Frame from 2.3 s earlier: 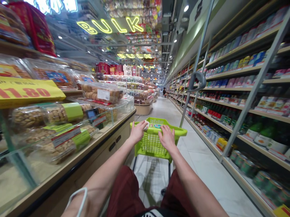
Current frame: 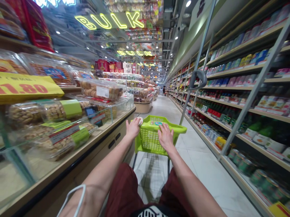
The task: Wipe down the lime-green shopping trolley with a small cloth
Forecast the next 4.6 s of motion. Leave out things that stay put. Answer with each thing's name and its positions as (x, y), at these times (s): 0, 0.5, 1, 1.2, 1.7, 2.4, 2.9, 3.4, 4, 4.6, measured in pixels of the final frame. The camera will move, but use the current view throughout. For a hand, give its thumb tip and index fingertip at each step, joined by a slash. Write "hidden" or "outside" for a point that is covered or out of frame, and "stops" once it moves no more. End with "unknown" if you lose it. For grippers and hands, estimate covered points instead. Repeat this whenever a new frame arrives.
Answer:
small white cloth: (140, 121) (143, 124) (145, 124) (145, 124) (150, 123) (145, 123) (141, 122) (142, 122) (140, 122) (151, 123)
left hand: (137, 125)/(141, 120) (141, 126)/(144, 122) (141, 127)/(146, 122) (142, 127)/(147, 122) (147, 126)/(152, 123) (141, 126)/(146, 122) (139, 126)/(144, 121) (141, 126)/(145, 121) (138, 125)/(142, 120) (148, 127)/(153, 122)
right hand: (159, 131)/(159, 126) (157, 130)/(157, 125) (154, 130)/(154, 125) (157, 138)/(153, 130) (156, 125)/(156, 119) (157, 128)/(157, 122) (157, 128)/(157, 123) (156, 127)/(155, 122) (156, 128)/(156, 123) (157, 128)/(157, 123)

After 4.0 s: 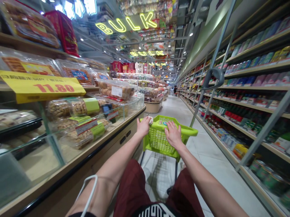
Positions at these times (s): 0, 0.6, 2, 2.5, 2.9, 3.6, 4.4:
small white cloth: (150, 121) (161, 122) (166, 123) (162, 120) (189, 126) (193, 129) (183, 123)
left hand: (148, 124)/(153, 119) (157, 126)/(162, 122) (165, 130)/(166, 119) (155, 128)/(155, 122) (157, 129)/(156, 124) (156, 129)/(155, 125) (156, 132)/(156, 126)
right hand: (166, 128)/(166, 123) (167, 128)/(167, 123) (166, 127)/(165, 119) (163, 128)/(160, 121) (188, 135)/(186, 127) (193, 135)/(191, 129) (184, 131)/(181, 124)

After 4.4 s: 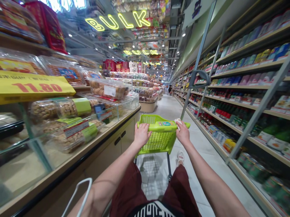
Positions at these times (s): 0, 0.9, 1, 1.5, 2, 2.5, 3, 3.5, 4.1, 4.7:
small white cloth: (178, 122) (163, 122) (167, 122) (164, 123) (165, 123) (169, 121) (164, 122) (173, 119) (171, 118) (170, 118)
left hand: (151, 131)/(151, 125) (154, 133)/(152, 124) (154, 134)/(153, 125) (153, 133)/(150, 125) (155, 132)/(153, 125) (161, 131)/(159, 125) (160, 132)/(159, 123) (162, 131)/(162, 121) stops
right hand: (178, 129)/(176, 122) (166, 130)/(162, 122) (168, 130)/(165, 122) (166, 131)/(162, 123) (167, 130)/(165, 122) (172, 128)/(169, 120) (166, 128)/(164, 122) (174, 124)/(172, 118) stops

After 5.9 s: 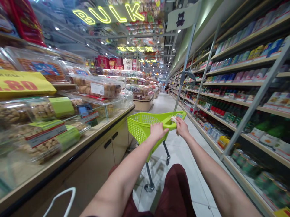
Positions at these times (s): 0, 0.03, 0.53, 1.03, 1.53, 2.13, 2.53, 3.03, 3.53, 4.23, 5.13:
small white cloth: (174, 119) (175, 120) (183, 122) (181, 124) (180, 124) (173, 127) (171, 129) (166, 148) (169, 141) (167, 141) (166, 133)
left hand: (168, 129)/(162, 126) (169, 130)/(163, 126) (164, 137)/(161, 127) (163, 140)/(160, 128) (162, 141)/(161, 129) (162, 143)/(163, 130) (162, 145)/(162, 131) (157, 156)/(157, 145) (163, 155)/(164, 142) (159, 153)/(161, 140) (161, 153)/(162, 140)
right hand: (177, 122)/(174, 119) (178, 122)/(175, 119) (186, 125)/(182, 122) (181, 130)/(179, 124) (178, 127)/(175, 124) (178, 132)/(173, 127) (175, 137)/(170, 133) (171, 153)/(165, 147) (173, 149)/(167, 143) (171, 147)/(165, 141) (171, 140)/(166, 134)

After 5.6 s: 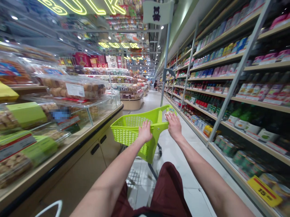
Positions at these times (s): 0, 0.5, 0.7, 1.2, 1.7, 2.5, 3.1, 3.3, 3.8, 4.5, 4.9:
lime-green shopping trolley: (140, 130) (140, 130) (140, 132) (139, 133) (143, 136) (143, 135) (146, 134) (146, 134) (146, 135) stops
small white cloth: (167, 115) (170, 117) (173, 116) (154, 123) (163, 123) (149, 126) (153, 127) (144, 133) (147, 132) (140, 134) (126, 134)
left hand: (151, 135)/(150, 123) (156, 136)/(154, 123) (155, 138)/(155, 125) (148, 142)/(147, 128) (151, 145)/(153, 130) (148, 137)/(150, 126) (155, 132)/(154, 128) (144, 135)/(144, 130) (145, 136)/(147, 129) (137, 136)/(140, 131) (123, 137)/(127, 133)
right hand: (170, 122)/(165, 116) (172, 122)/(168, 117) (176, 122)/(172, 117) (155, 127)/(152, 124) (165, 127)/(161, 124) (150, 130)/(149, 123) (154, 126)/(155, 120) (157, 127)/(158, 122) (155, 132)/(155, 129) (153, 135)/(152, 132) (154, 136)/(152, 133)

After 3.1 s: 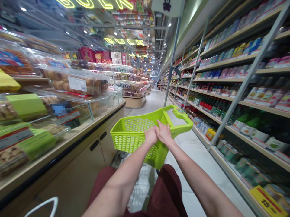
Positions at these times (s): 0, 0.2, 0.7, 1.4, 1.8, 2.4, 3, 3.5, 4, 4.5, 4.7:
small white cloth: (155, 128) (145, 133) (149, 132) (141, 133) (126, 133) (134, 134) (138, 134) (142, 134) (146, 134) (145, 133) (151, 134)
left hand: (157, 133)/(156, 129) (145, 135)/(145, 130) (146, 136)/(148, 129) (138, 136)/(142, 131) (123, 136)/(127, 132) (132, 138)/(136, 132) (136, 138)/(140, 132) (140, 139)/(143, 131) (144, 138)/(147, 131) (144, 138)/(146, 130) (149, 138)/(151, 130)
right hand: (156, 127)/(157, 121) (159, 128)/(160, 123) (157, 133)/(157, 130) (155, 136)/(154, 133) (155, 137)/(154, 134) (155, 137)/(154, 135) (155, 137)/(153, 135) (154, 137)/(153, 135) (154, 136)/(153, 134) (155, 134)/(154, 133) (155, 134)/(154, 132)

